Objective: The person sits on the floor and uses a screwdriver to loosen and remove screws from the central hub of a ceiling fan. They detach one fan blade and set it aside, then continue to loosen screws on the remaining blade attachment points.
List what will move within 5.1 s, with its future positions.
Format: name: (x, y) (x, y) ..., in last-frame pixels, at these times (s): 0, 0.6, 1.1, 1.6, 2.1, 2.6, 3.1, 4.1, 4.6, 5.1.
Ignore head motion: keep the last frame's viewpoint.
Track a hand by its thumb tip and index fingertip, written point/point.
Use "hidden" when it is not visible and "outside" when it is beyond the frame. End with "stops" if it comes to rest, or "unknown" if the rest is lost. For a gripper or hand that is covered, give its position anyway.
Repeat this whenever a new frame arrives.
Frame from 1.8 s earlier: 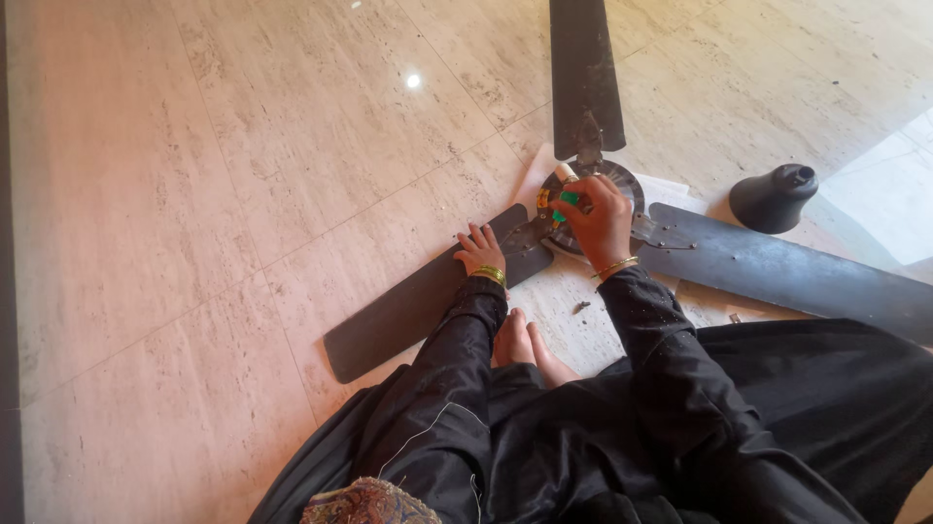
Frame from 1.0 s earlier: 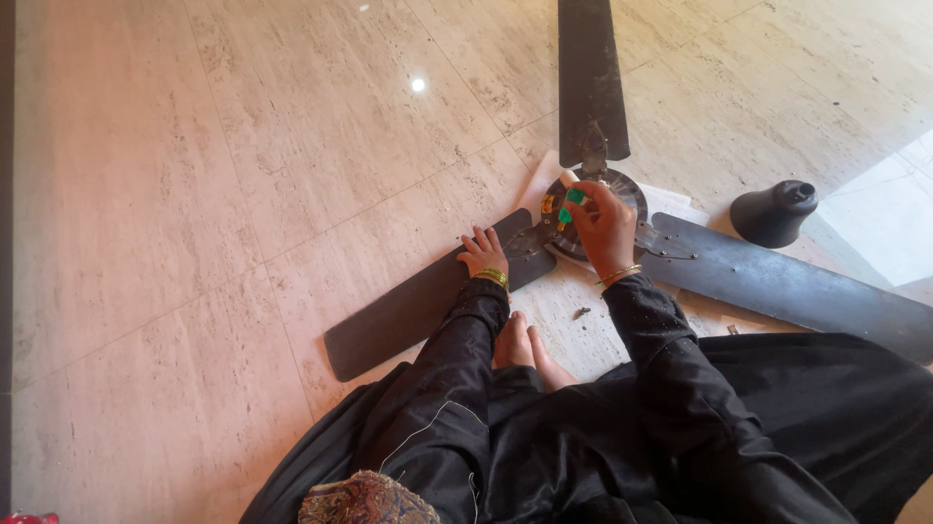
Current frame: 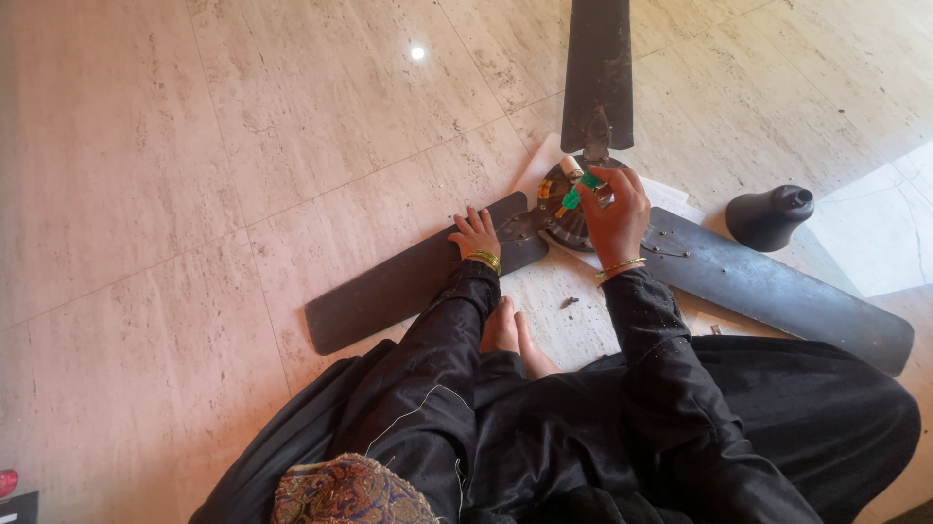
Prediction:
right hand: (581, 187)/(592, 172) (571, 189)/(597, 190) (581, 188)/(589, 169) (575, 190)/(599, 190) (576, 191)/(592, 180) (577, 192)/(583, 177) (581, 187)/(581, 172) (584, 190)/(594, 171) (587, 190)/(598, 175) (582, 190)/(585, 167)

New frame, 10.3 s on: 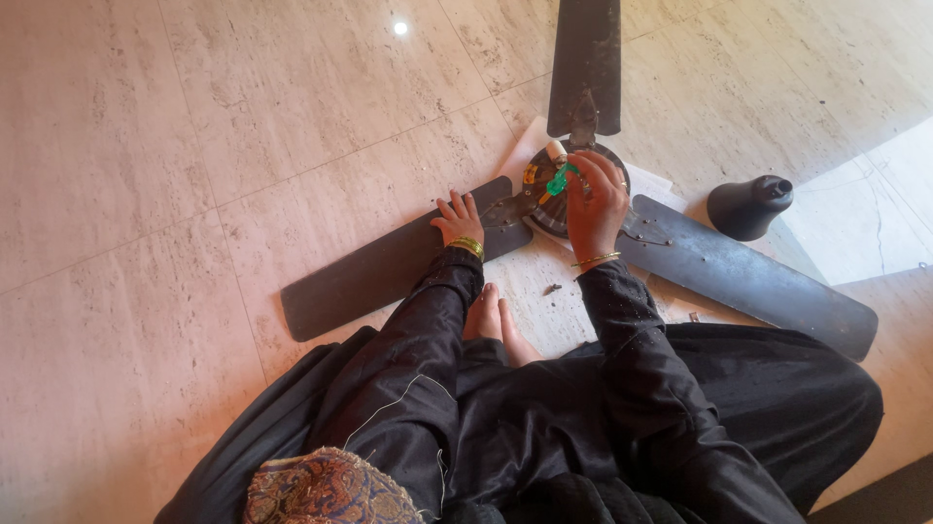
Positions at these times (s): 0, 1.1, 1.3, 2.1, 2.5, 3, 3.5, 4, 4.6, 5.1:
right hand: (571, 170)/(570, 158) (561, 173)/(565, 163) (562, 172)/(567, 164) (560, 174)/(569, 162) (551, 177)/(561, 165) (566, 169)/(568, 160) (562, 170)/(571, 162) stops

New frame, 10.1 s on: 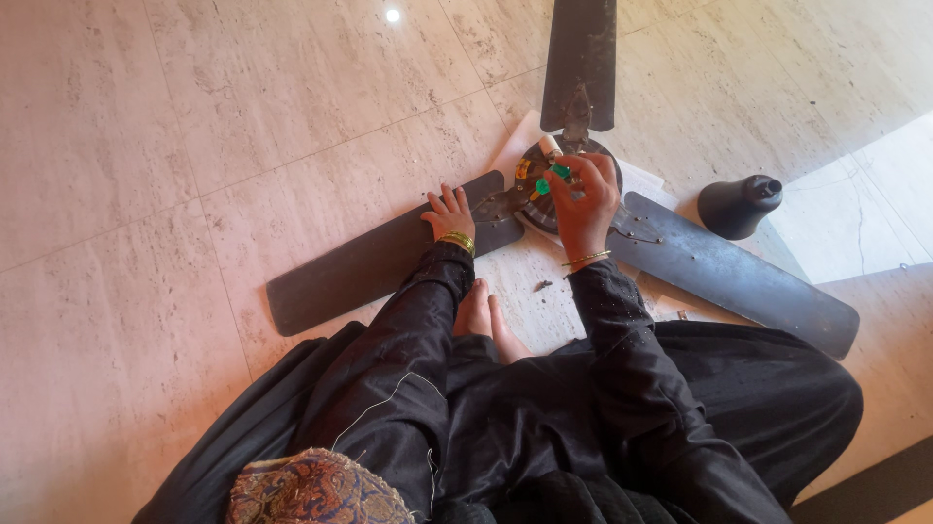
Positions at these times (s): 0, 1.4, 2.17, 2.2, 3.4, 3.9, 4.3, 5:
green-handled screwdriver: (545, 183) (553, 177) (552, 177) (552, 176) (552, 181) (555, 180) (552, 182) (556, 199)
right hand: (551, 172)/(559, 159) (566, 168)/(574, 147) (568, 166)/(568, 148) (568, 165)/(568, 147) (560, 172)/(569, 156) (565, 169)/(572, 156) (562, 171)/(574, 151) (562, 173)/(570, 162)

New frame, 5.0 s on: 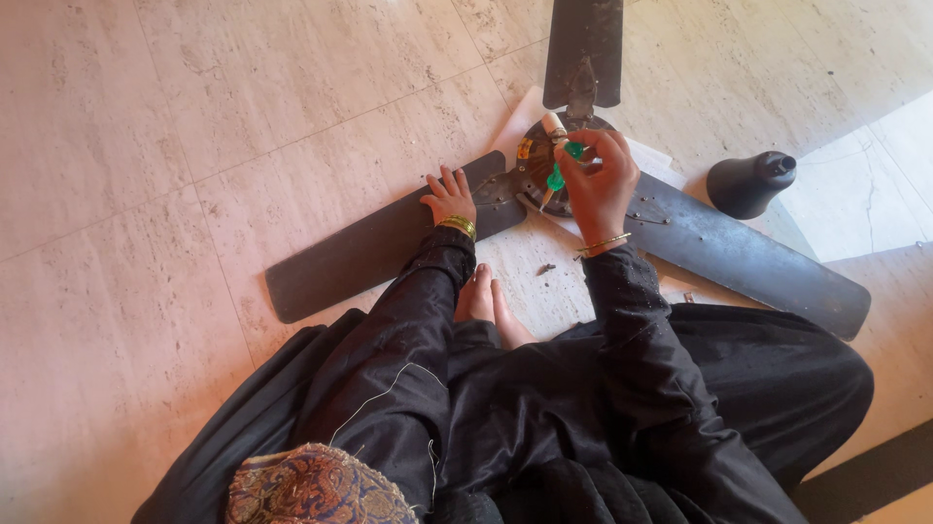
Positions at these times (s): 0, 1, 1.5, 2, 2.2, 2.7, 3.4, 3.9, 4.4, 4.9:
green-handled screwdriver: (557, 178) (605, 245) (613, 239) (614, 239) (616, 237) (614, 180) (544, 147) (544, 136) (547, 146) (559, 145)
small dark screw: (541, 211) (549, 273) (556, 260) (547, 261) (522, 269) stops
left hand: (460, 200)/(457, 168) (466, 250)/(458, 172) (539, 248)/(536, 222) (538, 265)/(540, 261) (524, 268)/(532, 262) (512, 196)/(509, 165) (481, 237)/(464, 158) (481, 242)/(463, 162) stops
right hand: (563, 150)/(570, 138) (641, 226)/(643, 216) (654, 220)/(655, 211) (654, 220)/(655, 211) (655, 219)/(659, 210) (650, 189)/(665, 178) (552, 145)/(555, 121) (554, 133)/(553, 111) (559, 145)/(560, 120) (576, 140)/(580, 119)

